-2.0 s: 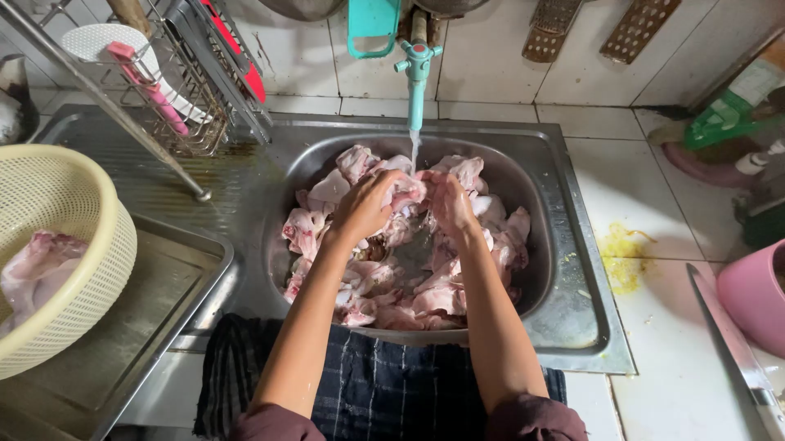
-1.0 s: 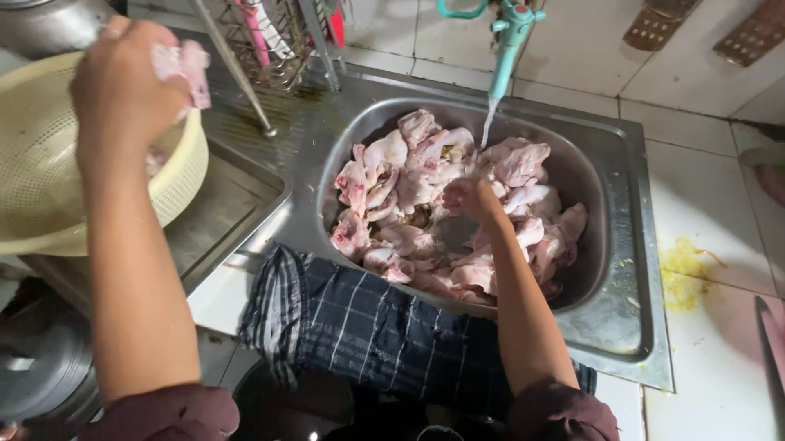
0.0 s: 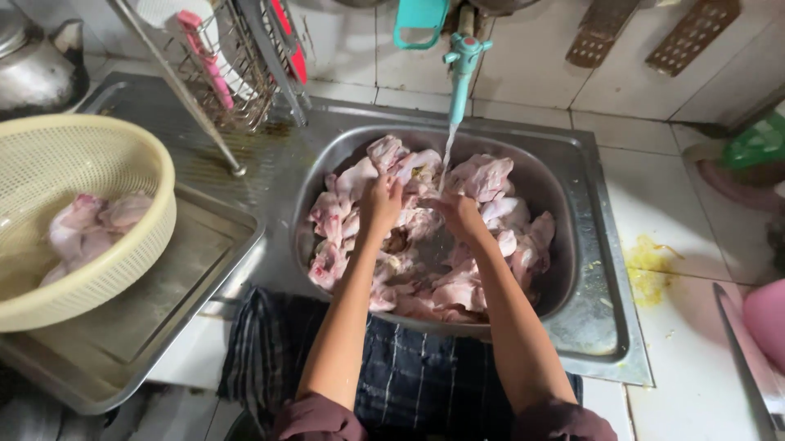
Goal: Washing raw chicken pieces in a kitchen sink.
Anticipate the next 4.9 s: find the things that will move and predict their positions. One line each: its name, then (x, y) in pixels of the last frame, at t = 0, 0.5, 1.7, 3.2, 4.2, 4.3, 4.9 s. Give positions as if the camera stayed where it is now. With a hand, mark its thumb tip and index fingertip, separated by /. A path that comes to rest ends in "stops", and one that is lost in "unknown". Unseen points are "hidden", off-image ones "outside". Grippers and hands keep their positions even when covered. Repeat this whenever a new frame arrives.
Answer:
raw chicken piece with loose skin: (418, 211) (430, 187) (443, 197) (435, 195) (448, 205) (448, 202) (440, 203)
left hand: (401, 182)/(395, 179) (435, 192)/(419, 174) (439, 197)/(439, 192) (437, 184)/(427, 180) (434, 218)/(444, 199) (428, 218)/(439, 198) (438, 217)/(444, 188)
right hand: (434, 203)/(435, 213) (450, 200)/(458, 217) (446, 178)/(446, 195) (436, 181)/(436, 189) (495, 168)/(498, 179) (491, 166)/(494, 181) (446, 198)/(448, 194)

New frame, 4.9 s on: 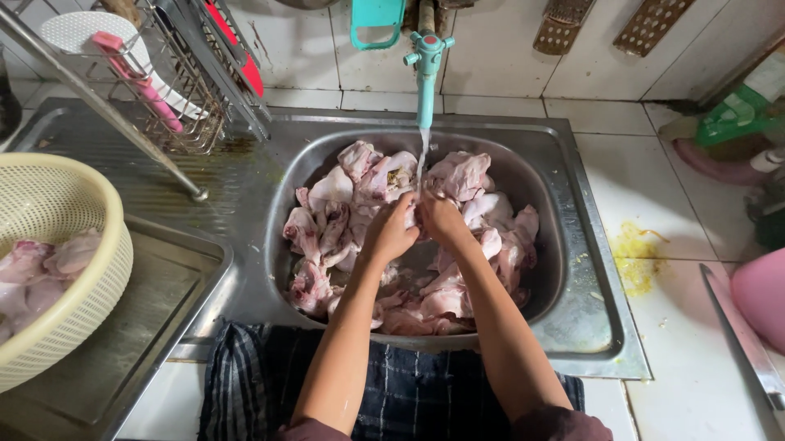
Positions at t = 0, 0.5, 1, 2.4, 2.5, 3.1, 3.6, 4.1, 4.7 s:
raw chicken piece with loose skin: (415, 213) (422, 210) (411, 216) (415, 222) (419, 222) (402, 241) stops
left hand: (413, 230)/(417, 198) (414, 221)/(424, 197) (396, 212)/(409, 197) (410, 232)/(410, 226) (417, 237)/(415, 232) (410, 217)/(417, 229) (408, 201)/(405, 229) (400, 214)/(401, 227) (414, 212)/(412, 224)
right hand: (421, 207)/(422, 201) (455, 180)/(447, 193) (413, 221)/(423, 226) (435, 205)/(439, 199) (444, 205)/(445, 200) (443, 196)/(454, 187) (402, 217)/(404, 215) (411, 217)/(409, 210) (443, 206)/(445, 204)

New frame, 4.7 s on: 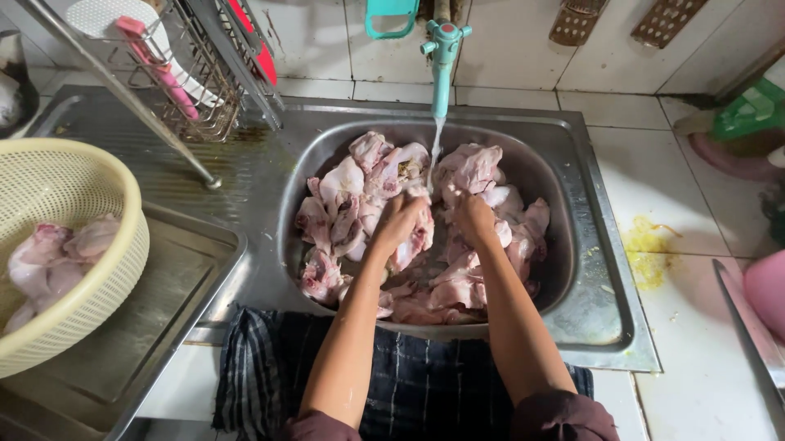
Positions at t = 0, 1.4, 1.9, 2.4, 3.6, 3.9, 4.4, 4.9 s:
raw chicken piece with loose skin: (415, 233) (435, 192) (421, 193) (428, 198) (430, 186) (436, 203) (442, 184) (435, 190)
left hand: (431, 203)/(428, 215) (434, 226)/(425, 222) (444, 210)/(424, 181) (436, 203)/(428, 176) (438, 200)/(422, 169) (414, 183)/(428, 187) (405, 164)/(420, 165) (430, 177)/(402, 152)
right hand: (458, 198)/(460, 195) (468, 164)/(456, 160) (426, 173)/(433, 157) (446, 169)/(443, 155) (475, 158)/(460, 184) (470, 159)/(451, 160) (433, 176)/(447, 158) (452, 162)/(436, 176)

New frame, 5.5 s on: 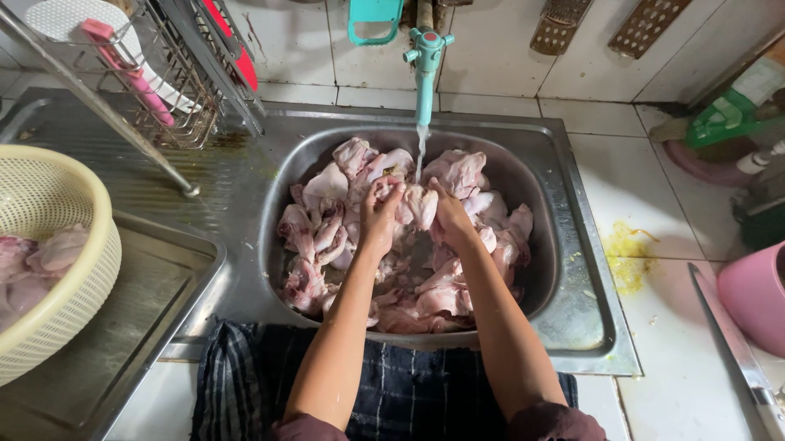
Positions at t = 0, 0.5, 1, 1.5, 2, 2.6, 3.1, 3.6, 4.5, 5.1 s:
raw chicken piece with loose skin: (415, 203) (407, 209) (405, 203) (402, 203) (403, 201) (400, 201) (400, 202) (401, 203) (394, 196) (401, 193)
left hand: (409, 185)/(401, 179) (400, 188)/(398, 185) (395, 185)/(391, 182) (391, 182)/(387, 181) (399, 185)/(391, 182) (393, 182)/(387, 181) (390, 182)/(383, 181) (394, 182)/(388, 180) (374, 173)/(371, 174) (377, 180)/(380, 179)
right hand: (433, 180)/(424, 197) (405, 199)/(407, 193) (405, 198)/(413, 195) (409, 199)/(410, 190) (409, 188)/(415, 189) (417, 187)/(418, 187) (410, 192)/(409, 191) (425, 184)/(424, 183) (406, 183)/(415, 193) (420, 170)/(416, 163)

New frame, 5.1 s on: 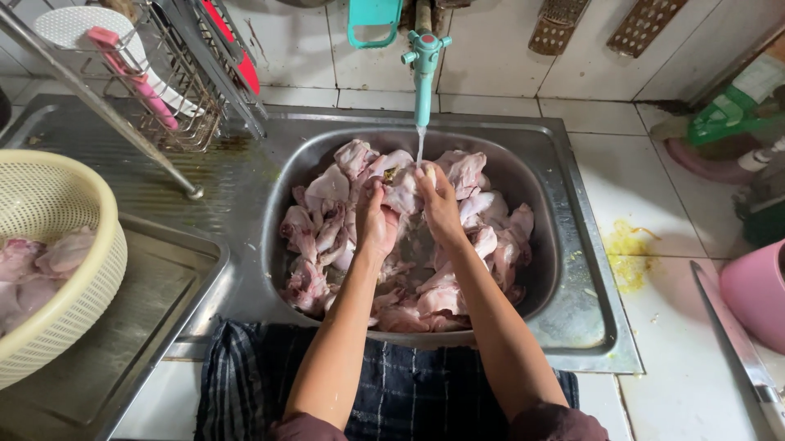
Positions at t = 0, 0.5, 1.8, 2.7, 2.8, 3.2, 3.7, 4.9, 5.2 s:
raw chicken piece with loose skin: (401, 194) (389, 196) (396, 188) (399, 186) (398, 187) (401, 186) (399, 187) (359, 184) (366, 187)
left hand: (377, 181)/(380, 180) (355, 182)/(356, 181) (409, 182)/(407, 177) (416, 195)/(418, 198) (413, 193)/(415, 196) (414, 190)/(415, 192) (411, 183)/(418, 192) (361, 185)/(364, 186) (371, 186)/(374, 189)
right hand: (419, 170)/(415, 163) (406, 204)/(412, 190) (416, 177)/(420, 188) (440, 165)/(433, 183) (414, 189)/(414, 185) (448, 170)/(447, 179) (417, 187)/(416, 191) (414, 211)/(395, 197) (404, 198)/(405, 193)

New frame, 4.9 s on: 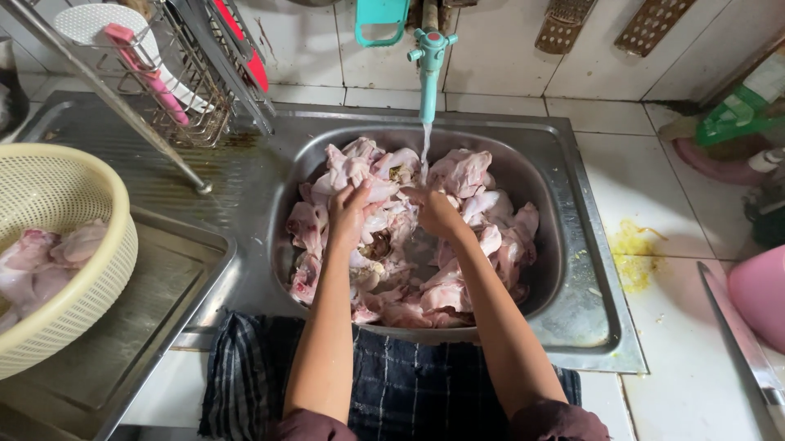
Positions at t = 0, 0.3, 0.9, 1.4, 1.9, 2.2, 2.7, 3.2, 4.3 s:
raw chicken piece with loose skin: (364, 181) (371, 184) (382, 183) (384, 183) (387, 184) (402, 190) (408, 188) (402, 186) (396, 183)
left hand: (366, 183)/(369, 183) (376, 184)/(379, 186) (394, 187)/(394, 187) (395, 188)/(396, 187) (397, 192)/(399, 192) (413, 190)/(414, 192) (406, 184)/(416, 178) (398, 179)/(403, 175) (395, 180)/(398, 173)
right hand: (419, 209)/(400, 195) (410, 196)/(410, 191) (431, 185)/(427, 185) (431, 180)/(429, 183) (408, 201)/(410, 197) (445, 174)/(443, 182) (434, 177)/(438, 173) (435, 174)/(429, 183) (450, 174)/(441, 189)

